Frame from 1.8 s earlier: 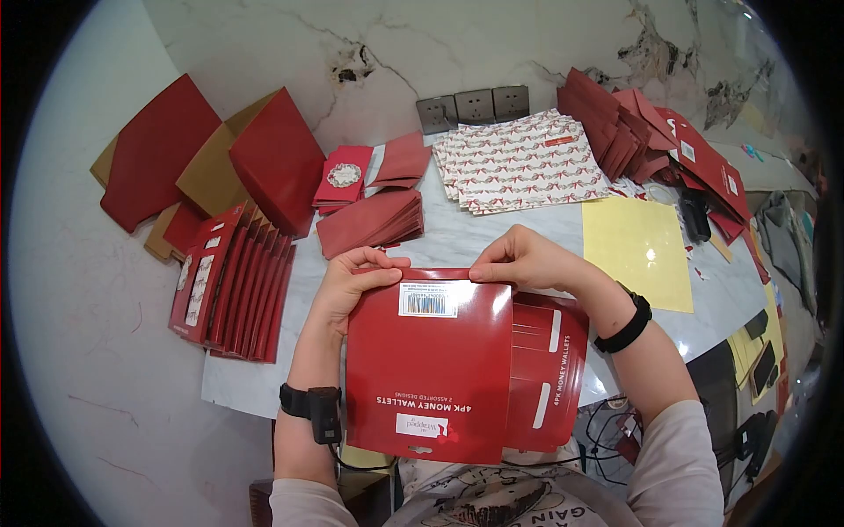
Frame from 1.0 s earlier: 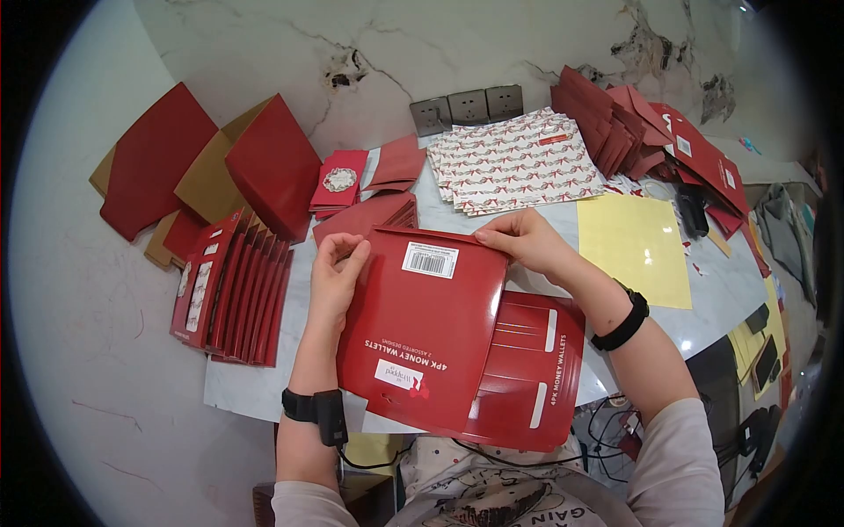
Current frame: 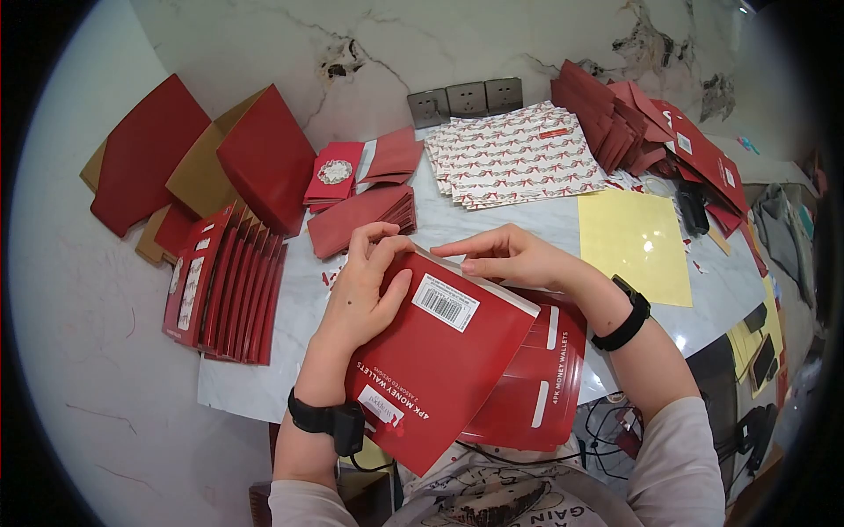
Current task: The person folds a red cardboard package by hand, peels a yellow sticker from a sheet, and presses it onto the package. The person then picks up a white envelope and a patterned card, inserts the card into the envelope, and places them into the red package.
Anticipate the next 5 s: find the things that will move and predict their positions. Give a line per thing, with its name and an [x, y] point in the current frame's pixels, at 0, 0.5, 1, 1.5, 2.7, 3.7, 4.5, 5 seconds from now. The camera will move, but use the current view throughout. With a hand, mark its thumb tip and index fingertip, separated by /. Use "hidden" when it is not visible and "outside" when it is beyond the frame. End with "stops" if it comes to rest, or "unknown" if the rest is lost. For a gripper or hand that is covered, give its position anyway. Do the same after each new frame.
red money wallet package: [429, 353] [434, 361] [495, 361] [518, 379] [522, 393] [504, 365] [477, 355] [467, 352]
left hand: [404, 274]/[409, 247] [415, 277]/[417, 253] [399, 259]/[412, 249] [421, 311]/[435, 301] [433, 321]/[436, 317] [433, 295]/[425, 275] [410, 258]/[421, 252] [404, 265]/[428, 267]
right hand: [464, 269]/[436, 253] [455, 291]/[447, 273] [473, 272]/[460, 264] [468, 307]/[459, 302] [454, 333]/[457, 321] [461, 275]/[467, 269] [475, 255]/[469, 243] [475, 242]/[467, 233]

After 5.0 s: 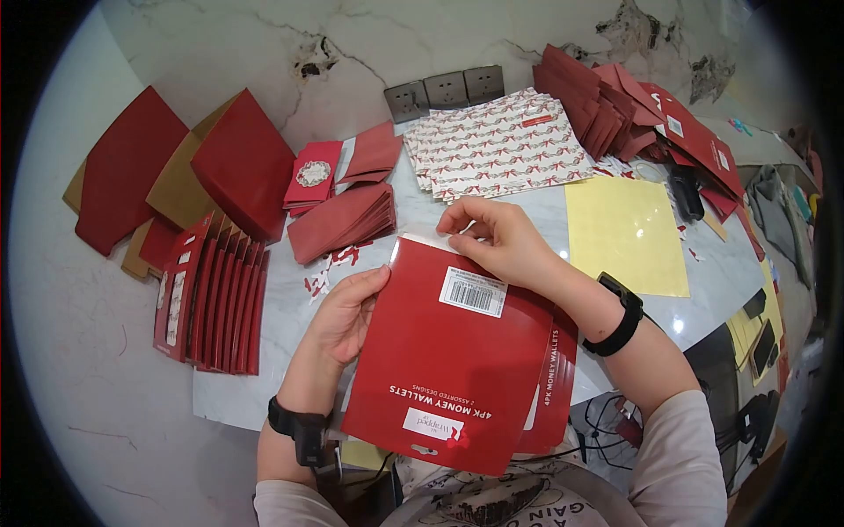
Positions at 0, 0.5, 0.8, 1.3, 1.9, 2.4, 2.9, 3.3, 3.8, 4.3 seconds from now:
red money wallet package: [451, 356] [474, 364] [477, 361] [480, 365] [453, 394] [455, 404] [460, 400] [463, 396] [463, 393] [455, 387]
left hand: [381, 268]/[407, 270] [399, 285]/[410, 262] [402, 290]/[393, 250] [405, 296]/[400, 249] [404, 310]/[406, 271] [422, 317]/[422, 281] [423, 313]/[420, 278] [421, 304]/[412, 272] [418, 288]/[417, 269] [402, 277]/[402, 266]
right hand: [454, 240]/[446, 232] [450, 251]/[439, 245] [441, 263]/[434, 253] [438, 266]/[453, 263] [449, 249]/[459, 273] [448, 288]/[448, 297] [446, 287]/[445, 293] [444, 285]/[438, 285] [442, 282]/[437, 281] [456, 282]/[456, 293]

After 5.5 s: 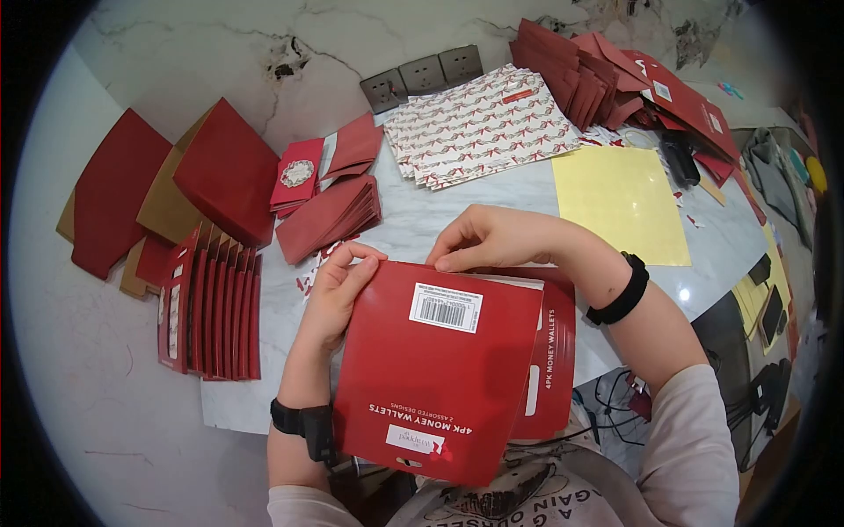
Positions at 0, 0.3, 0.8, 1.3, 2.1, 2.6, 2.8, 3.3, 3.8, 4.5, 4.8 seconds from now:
red money wallet package: [433, 369] [426, 373] [420, 374] [411, 372] [395, 356] [383, 338] [378, 332] [381, 323] [414, 342] [415, 369] [417, 373]
left hand: [374, 259]/[383, 258] [374, 261]/[379, 261] [373, 263]/[381, 265] [361, 260]/[373, 265] [339, 251]/[350, 255] [318, 242]/[329, 245] [309, 240]/[320, 242] [304, 235]/[315, 232] [335, 251]/[335, 260] [376, 281]/[381, 277] [382, 287]/[384, 284]
right hand: [440, 272]/[437, 275] [446, 281]/[439, 280] [452, 287]/[438, 283] [479, 287]/[460, 286] [476, 264]/[471, 263] [432, 219]/[438, 224] [431, 230]/[433, 216] [437, 222]/[437, 210] [445, 225]/[445, 227] [442, 269]/[441, 263] [441, 273]/[445, 270]

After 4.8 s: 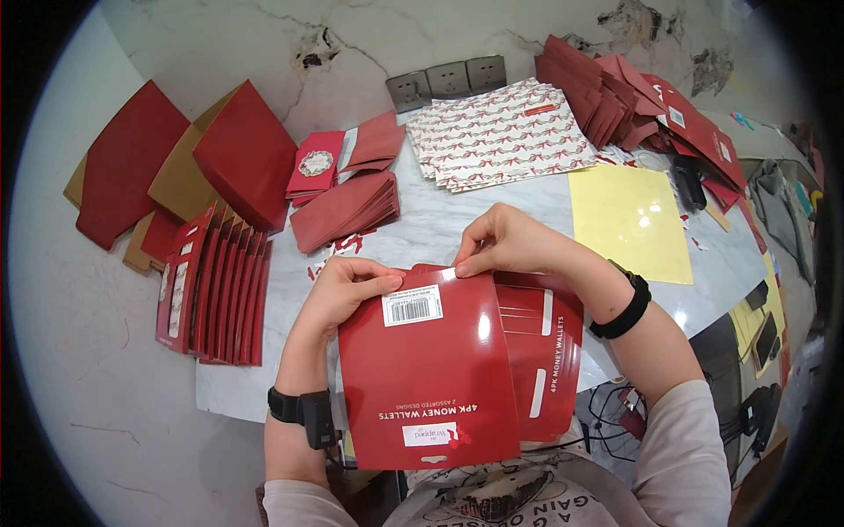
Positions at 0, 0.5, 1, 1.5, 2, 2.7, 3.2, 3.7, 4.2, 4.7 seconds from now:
red money wallet package: [426, 369] [426, 368] [425, 371] [421, 373] [407, 376] [405, 376] [406, 375] [405, 376] [406, 374] [425, 379]
yellow sticker sheet: [629, 221] [629, 221] [582, 230] [533, 251] [524, 259] stops
small clear sticker: hidden hidden hidden hidden hidden hidden hidden hidden [485, 265] [438, 274]
right hand: [458, 272]/[462, 270] [483, 227]/[491, 224] [525, 229]/[524, 224] [514, 223]/[507, 217] [495, 263]/[494, 257] [492, 270]/[495, 262] [494, 267]/[496, 265] [485, 275]/[488, 272] [489, 263]/[491, 254] [457, 258]/[460, 250]

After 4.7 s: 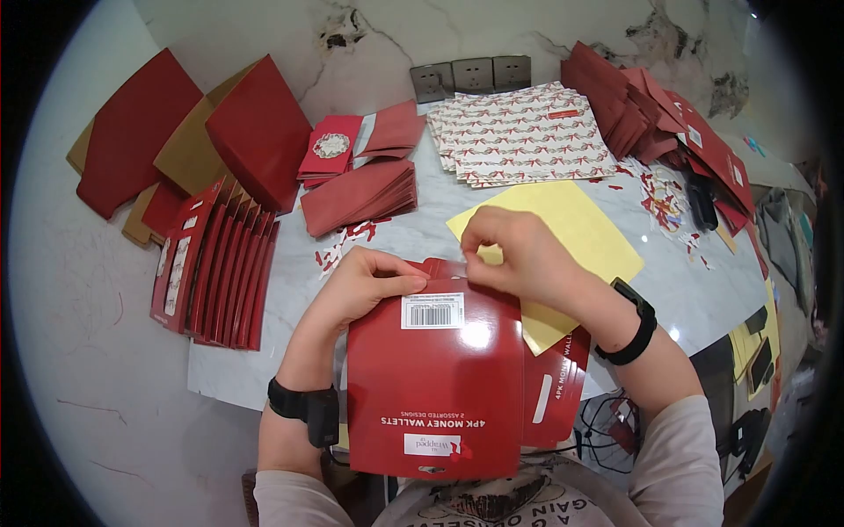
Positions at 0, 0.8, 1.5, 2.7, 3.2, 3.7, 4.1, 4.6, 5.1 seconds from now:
red money wallet package: [434, 377] [431, 382] [431, 381] [407, 215] [375, 162] [400, 226] [422, 229] [445, 258] [462, 280]
small clear sticker: [458, 270] [442, 275] [441, 281] hidden hidden hidden hidden hidden hidden
left hand: [421, 282]/[423, 280] [426, 286]/[427, 285] [425, 285]/[426, 283] [303, 201]/[314, 193] [253, 202]/[280, 180] [298, 207]/[297, 159] [338, 210]/[325, 165] [459, 303]/[434, 202] [473, 312]/[447, 230]
right hand: [478, 255]/[482, 247] [463, 287]/[465, 281] [459, 285]/[457, 275] [552, 130]/[474, 174] [500, 189]/[500, 177] [506, 187]/[487, 177] [481, 211]/[486, 174] [485, 232]/[473, 203] [490, 245]/[504, 200]

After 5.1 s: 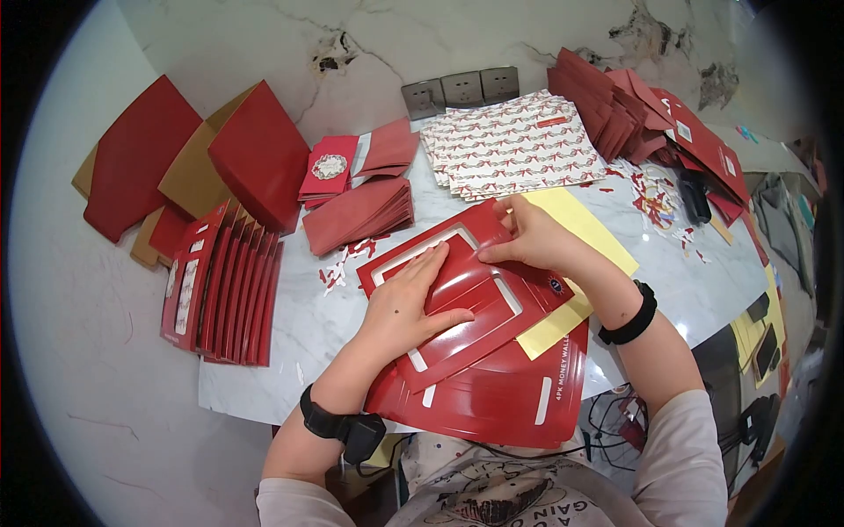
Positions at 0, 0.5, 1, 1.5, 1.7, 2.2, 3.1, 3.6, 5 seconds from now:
red money wallet package: [459, 290] [458, 292] [461, 291] [466, 298] [469, 300] [474, 308] [476, 313] [473, 314] [482, 350]
left hand: [471, 320]/[443, 244] [468, 318]/[431, 231] [440, 322]/[426, 272] [432, 313]/[427, 281] [430, 309]/[429, 286] [435, 316]/[433, 304] [438, 319]/[426, 305] [438, 326]/[424, 304] [416, 284]/[429, 281]
right hand: [485, 255]/[496, 211] [472, 304]/[443, 255] [472, 304]/[449, 259] [464, 305]/[456, 273] [456, 307]/[452, 280] [449, 301]/[450, 290] [444, 295]/[444, 288] [449, 290]/[441, 282] [457, 242]/[451, 206]

